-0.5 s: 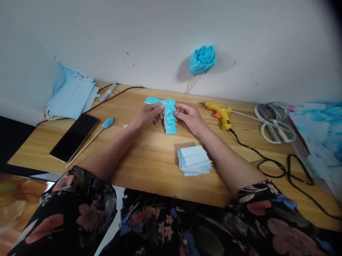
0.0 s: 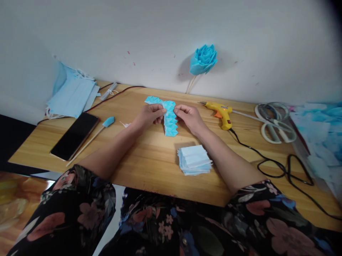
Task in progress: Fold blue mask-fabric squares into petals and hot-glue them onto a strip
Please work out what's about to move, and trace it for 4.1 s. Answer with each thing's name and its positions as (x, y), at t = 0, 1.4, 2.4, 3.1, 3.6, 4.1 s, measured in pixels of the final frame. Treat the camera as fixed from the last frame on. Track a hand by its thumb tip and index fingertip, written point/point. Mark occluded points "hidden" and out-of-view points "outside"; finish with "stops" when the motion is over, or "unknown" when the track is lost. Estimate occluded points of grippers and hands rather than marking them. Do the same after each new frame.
blue petal strip: (168, 107) (166, 104) (166, 102) (166, 101) (164, 99) (166, 98)
right hand: (172, 110)/(173, 113) (172, 112)/(168, 110) (175, 108)/(169, 105) (172, 111)/(168, 108) (175, 108)/(170, 104) (174, 108)/(171, 106)

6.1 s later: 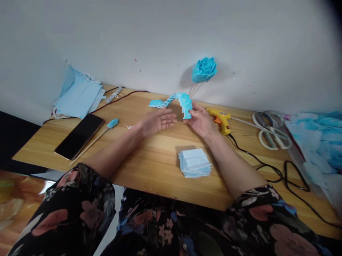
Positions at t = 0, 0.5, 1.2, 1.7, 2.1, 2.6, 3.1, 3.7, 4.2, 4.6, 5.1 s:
blue petal strip: (177, 98) (170, 106) (167, 97) (165, 102) (163, 105) stops
left hand: (167, 107)/(173, 111) (154, 99)/(160, 101) (164, 85)/(164, 81) unknown
right hand: (187, 112)/(185, 104) (190, 119)/(184, 113) (176, 122)/(171, 114) (190, 106)/(184, 103) (192, 104)/(184, 102) (188, 107)/(178, 107) (179, 113)/(171, 105) (206, 101)/(207, 95) (203, 145)/(199, 141) (204, 162)/(196, 155) (196, 151)/(192, 150)

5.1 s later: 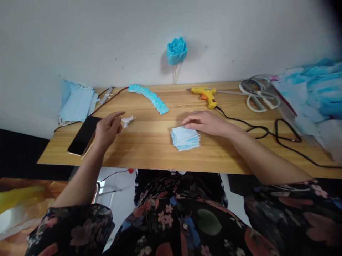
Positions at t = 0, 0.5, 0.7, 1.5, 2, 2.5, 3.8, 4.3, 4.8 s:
small bunch of mask-fabric squares: (184, 133) (188, 127) (185, 126) (185, 128) (183, 128) (191, 120) (184, 110) stops
blue and white mask-fabric square: hidden hidden hidden hidden hidden hidden hidden (191, 127) (214, 123)
blue and white mask-fabric square: hidden hidden hidden hidden hidden hidden hidden (198, 114) (223, 100)
left hand: (121, 118)/(125, 113) (136, 120)/(138, 110) (161, 123)/(165, 114) (178, 112)/(182, 112) (182, 118)/(184, 116) (182, 128)/(186, 123) (184, 126)/(188, 116) (181, 127)/(187, 119) (182, 126)/(186, 126)
right hand: (185, 126)/(183, 127) (186, 118)/(187, 119) (183, 118)/(183, 118) (184, 122)/(184, 122) (186, 120)/(184, 124) (195, 114)/(196, 114) (182, 128)/(184, 129) (209, 114)/(211, 114) (225, 99)/(222, 101)

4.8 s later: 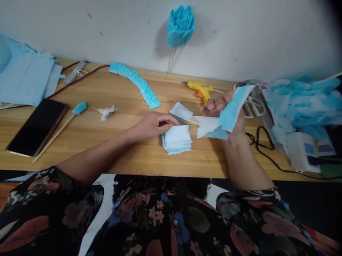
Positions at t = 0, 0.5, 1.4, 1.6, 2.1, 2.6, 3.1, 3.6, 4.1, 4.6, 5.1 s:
blue and white mask-fabric square: (210, 128) (192, 126) (159, 95) (160, 95) (162, 98) (170, 103) (172, 109) (182, 117) stops
blue and white mask-fabric square: (235, 108) (209, 103) (192, 96) (186, 108) (186, 109) (186, 109) (186, 109) (185, 101) (189, 93) (176, 106) (164, 93)
left hand: (174, 127)/(179, 126) (183, 130)/(184, 106) (161, 99)/(157, 106) (158, 100)/(155, 107) (166, 103)/(161, 108) (162, 96)/(167, 102) (167, 108)/(163, 115) (165, 108)/(167, 109) (170, 110)/(172, 110) (172, 111)/(166, 103) (164, 99)/(159, 99)
right hand: (232, 105)/(223, 105) (206, 99)/(204, 101) (196, 90)/(195, 94) (185, 101)/(184, 104) (185, 99)/(180, 95) (176, 108)/(173, 93) (191, 103)/(188, 102) (191, 101)/(190, 101) (187, 99)/(188, 85) (178, 108)/(174, 96) (177, 108)/(176, 86)

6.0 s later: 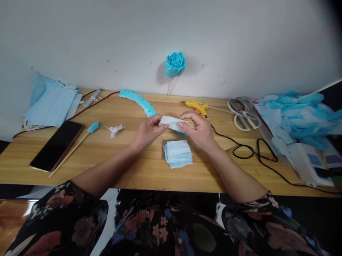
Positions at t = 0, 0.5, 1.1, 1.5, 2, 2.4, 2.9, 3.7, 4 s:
blue and white mask-fabric square: (173, 124) (171, 121) (165, 118) (173, 120) (176, 119) stops
left hand: (170, 126)/(165, 123) (161, 114)/(165, 111) (161, 117)/(159, 107) (165, 118)/(165, 113) (168, 122)/(165, 114) (163, 115)/(161, 120) (167, 117)/(165, 125) (159, 111)/(161, 118) (163, 115)/(163, 122)
right hand: (178, 123)/(176, 120) (182, 124)/(179, 129) (178, 122)/(175, 123) (173, 127)/(174, 129) (174, 125)/(173, 127) (173, 127)/(175, 131) (174, 128)/(175, 132) (175, 127)/(173, 131) (175, 128)/(173, 130)

